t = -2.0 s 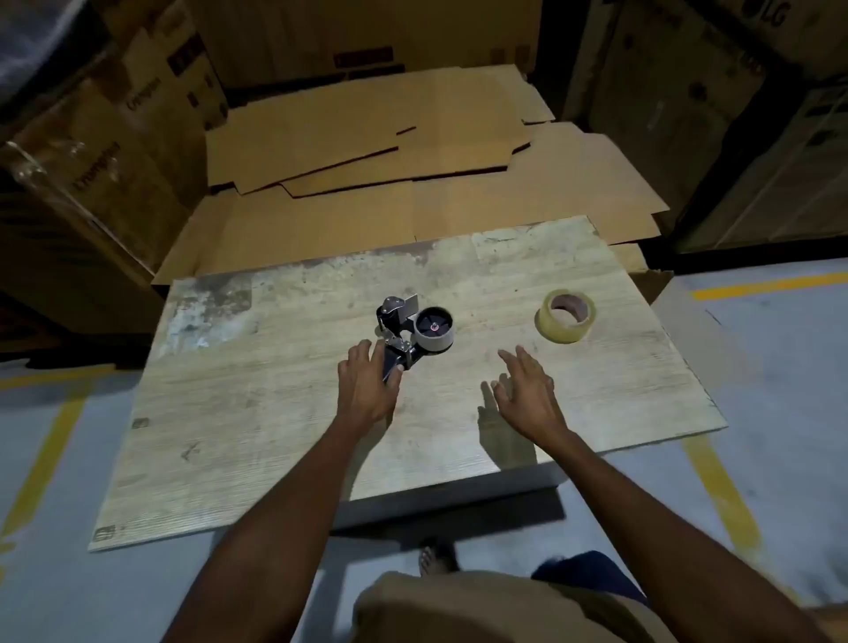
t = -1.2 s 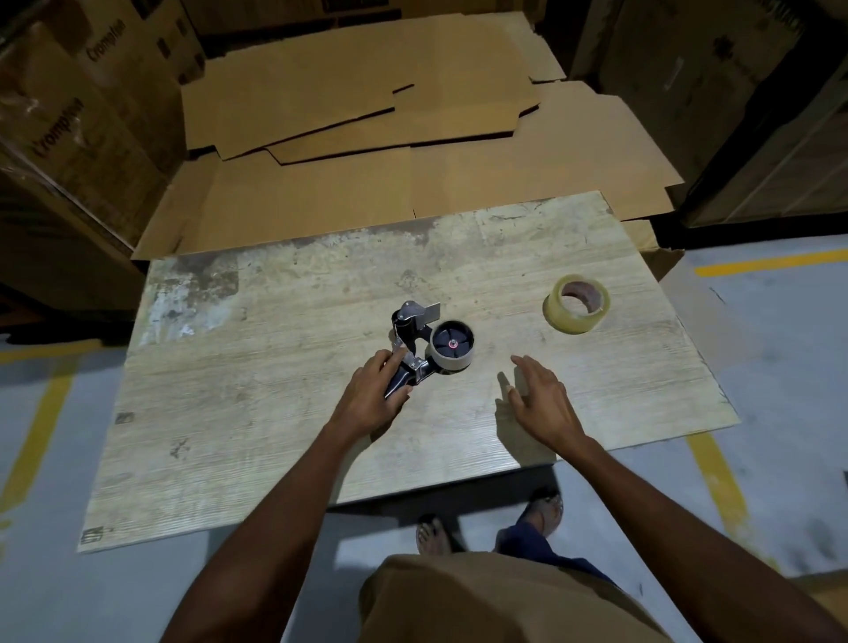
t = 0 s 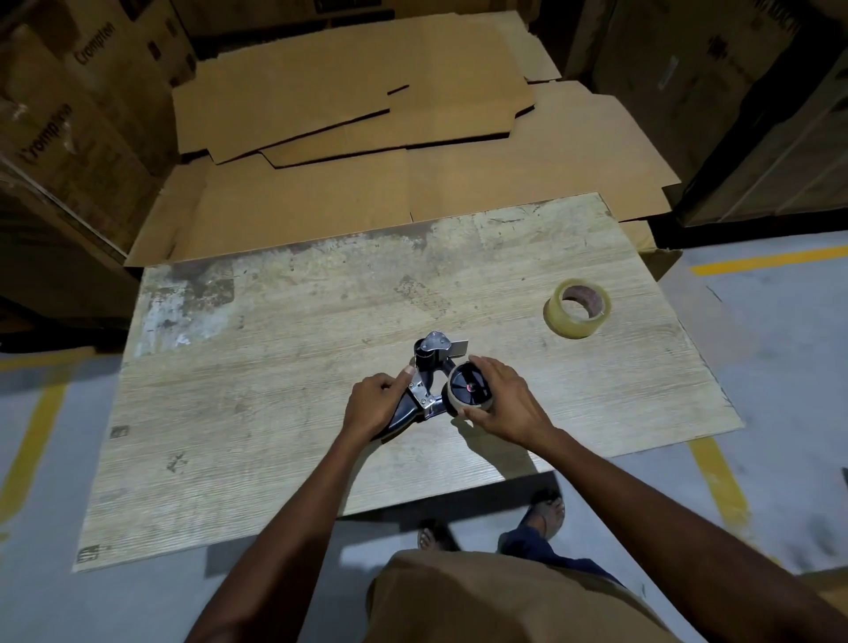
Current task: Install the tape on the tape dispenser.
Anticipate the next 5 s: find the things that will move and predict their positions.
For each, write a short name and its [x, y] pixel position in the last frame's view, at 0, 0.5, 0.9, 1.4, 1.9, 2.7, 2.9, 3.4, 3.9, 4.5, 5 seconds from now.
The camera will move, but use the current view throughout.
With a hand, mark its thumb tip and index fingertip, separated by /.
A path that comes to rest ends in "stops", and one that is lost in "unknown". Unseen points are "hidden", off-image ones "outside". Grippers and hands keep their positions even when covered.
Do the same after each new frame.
black handheld tape dispenser: [435, 387] [440, 383] [442, 385] [443, 388] [442, 387] [484, 380] [484, 381] [482, 365] [477, 363] [454, 376] [440, 382]
left hand: [410, 366]/[389, 402] [405, 373]/[399, 386] [424, 369]/[416, 390] [390, 363]/[387, 390] [355, 370]/[358, 383] [440, 336]/[440, 325] [438, 341]/[436, 333] [406, 319]/[415, 324] [420, 292]/[448, 305] [425, 325]/[426, 321] [396, 359]/[399, 347]
right hand: [462, 411]/[473, 360] [478, 389]/[485, 337] [474, 395]/[489, 343] [442, 412]/[457, 405] [434, 383]/[412, 408] [500, 379]/[492, 419] [508, 377]/[499, 420] [515, 366]/[500, 405] [506, 371]/[514, 403] [473, 377]/[492, 416] [450, 380]/[474, 420]

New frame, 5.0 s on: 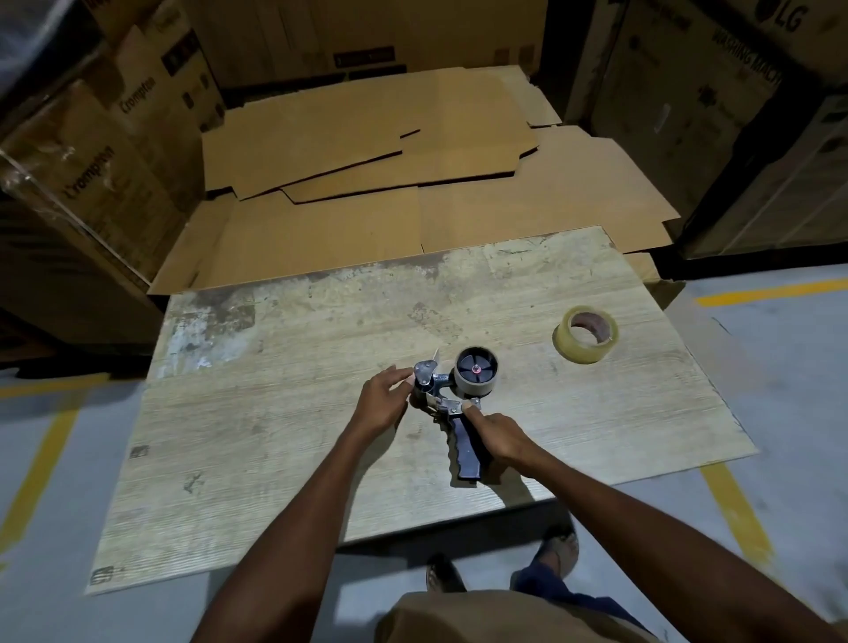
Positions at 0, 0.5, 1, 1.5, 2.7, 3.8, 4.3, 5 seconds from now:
black handheld tape dispenser: [454, 403] [458, 403] [465, 408] [467, 410] [473, 377] [478, 374] stops
left hand: [412, 381]/[414, 369] [450, 394]/[410, 368] [464, 397]/[439, 356] [470, 392]/[437, 387] [466, 328]/[456, 378] [469, 324]/[452, 372] stops
right hand: [464, 402]/[488, 442] [519, 390]/[513, 420] [542, 388]/[544, 412] [495, 427]/[512, 369] [497, 395]/[510, 350] [492, 382]/[508, 345] [497, 382]/[505, 345] [515, 346]/[514, 341]

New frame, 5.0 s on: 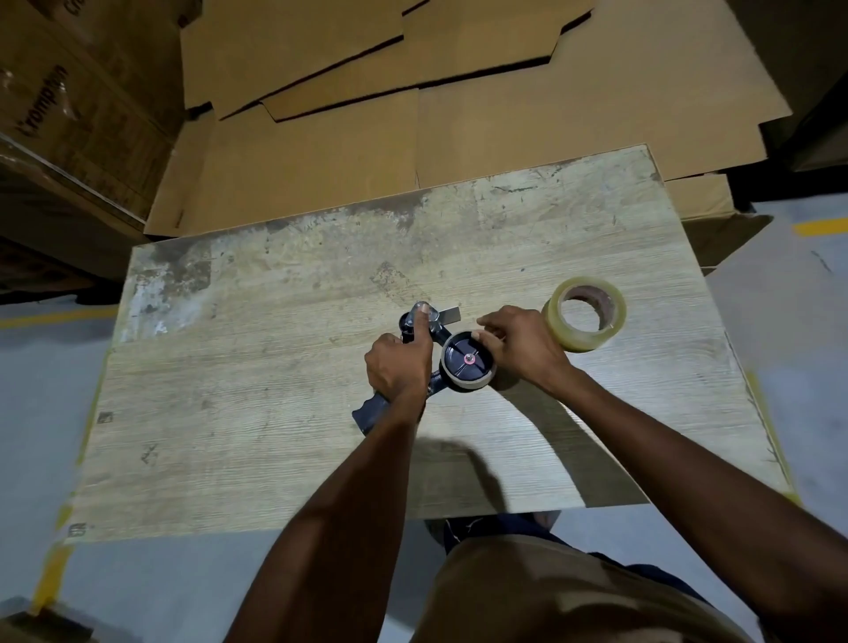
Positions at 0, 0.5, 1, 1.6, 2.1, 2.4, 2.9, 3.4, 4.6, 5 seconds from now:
right hand: [479, 333]/[482, 324] [485, 340]/[486, 337] [476, 336]/[482, 327] [474, 376]/[473, 366] [467, 393]/[469, 386] [495, 373]/[487, 373] [475, 384]/[474, 377] [473, 391]/[473, 378] [447, 381]/[471, 331] [452, 380]/[477, 334]

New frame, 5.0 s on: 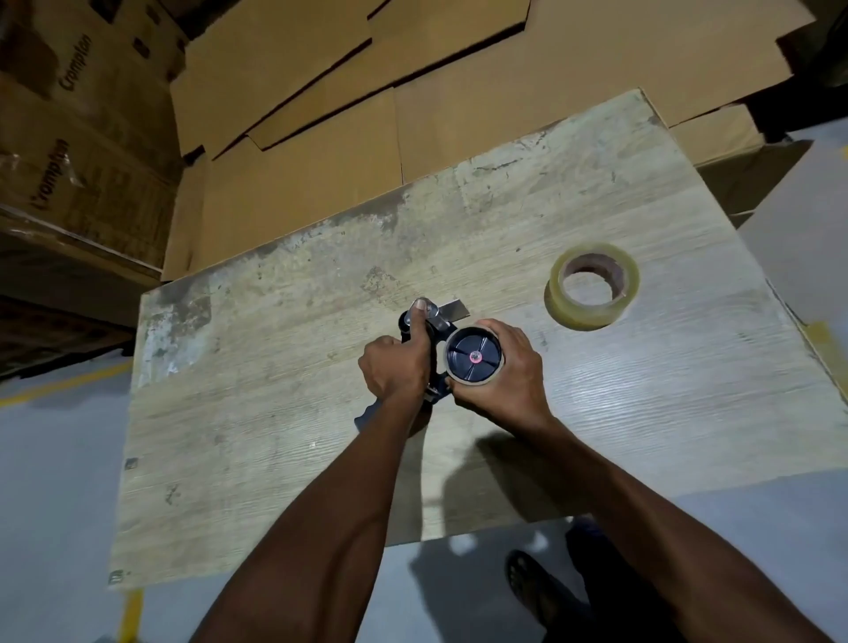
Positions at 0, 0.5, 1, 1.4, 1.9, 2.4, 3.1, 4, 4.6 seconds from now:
left hand: [418, 301]/[411, 360] [421, 302]/[406, 358] [429, 300]/[396, 349] [439, 306]/[397, 349] [440, 304]/[403, 349] [437, 299]/[399, 346] [438, 300]/[399, 348] [439, 301]/[401, 348] [423, 294]/[401, 348]
right hand: [452, 381]/[471, 328] [444, 374]/[477, 316] [442, 392]/[460, 331] [442, 407]/[451, 349] [445, 406]/[461, 357] [437, 400]/[481, 343] [447, 400]/[476, 342] [446, 401]/[479, 349] [509, 344]/[502, 359]

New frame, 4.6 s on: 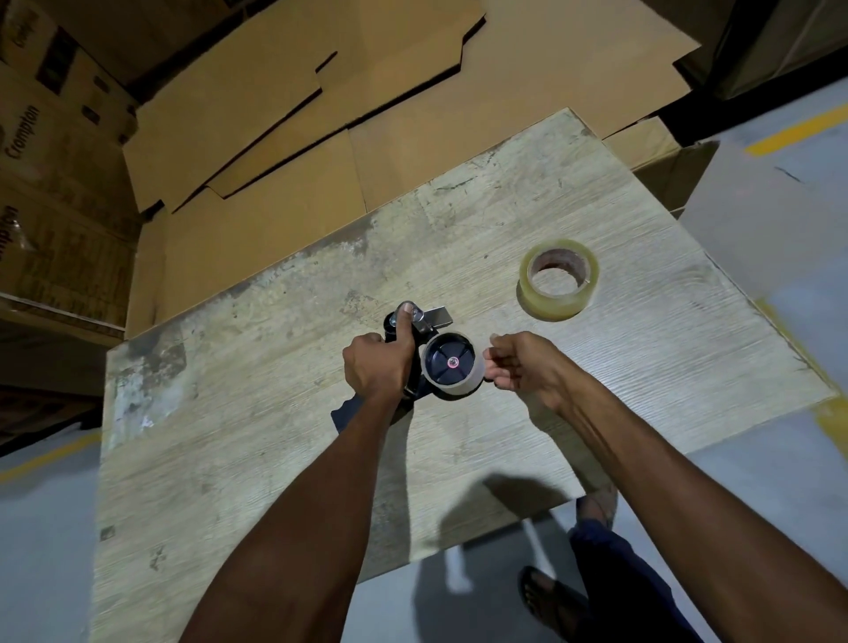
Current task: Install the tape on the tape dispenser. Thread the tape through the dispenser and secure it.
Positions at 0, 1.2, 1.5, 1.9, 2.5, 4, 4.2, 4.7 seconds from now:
black handheld tape dispenser: [415, 366] [417, 366] [401, 391] [378, 382] [377, 388] [401, 408] [399, 410] [377, 398]
left hand: [404, 305]/[388, 361] [390, 312]/[384, 372] [383, 334]/[400, 368] [348, 343]/[364, 344] [351, 333]/[374, 364] [381, 354]/[382, 394] [392, 351]/[388, 376] [403, 368]/[393, 355]
right hand: [492, 342]/[487, 356] [445, 348]/[480, 362] [400, 323]/[436, 340] [374, 310]/[399, 335] [400, 333]/[397, 346] [431, 370]/[460, 389] [429, 380]/[446, 399] [443, 379]/[440, 382]

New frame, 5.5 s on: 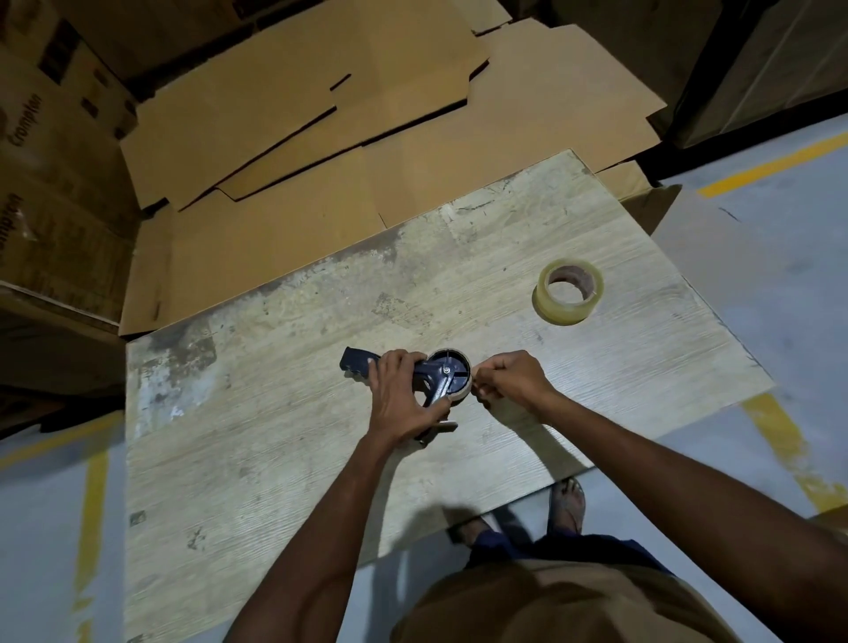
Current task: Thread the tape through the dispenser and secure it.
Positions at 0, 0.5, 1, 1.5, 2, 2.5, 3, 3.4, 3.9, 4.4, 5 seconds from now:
black handheld tape dispenser: [424, 384] [420, 384] [419, 381] [421, 381] [422, 381] [425, 378] [424, 379] [425, 380] [425, 379] [422, 373] [381, 369]
left hand: [445, 396]/[424, 362] [411, 368]/[403, 360] [423, 392]/[423, 399] [416, 378]/[413, 399] [420, 372]/[423, 396] [419, 364]/[413, 388] [415, 368]/[412, 389] [418, 370]/[403, 387] [413, 373]/[406, 391] [407, 365]/[404, 390] [368, 352]/[373, 377]
right hand: [481, 375]/[479, 380] [481, 380]/[478, 384] [475, 375]/[475, 380] [473, 372]/[474, 376] [474, 371]/[476, 378] [482, 373]/[481, 380] [467, 374]/[476, 377] [473, 372]/[481, 376] [479, 369]/[484, 374] [473, 355]/[469, 352] [459, 321]/[438, 306]

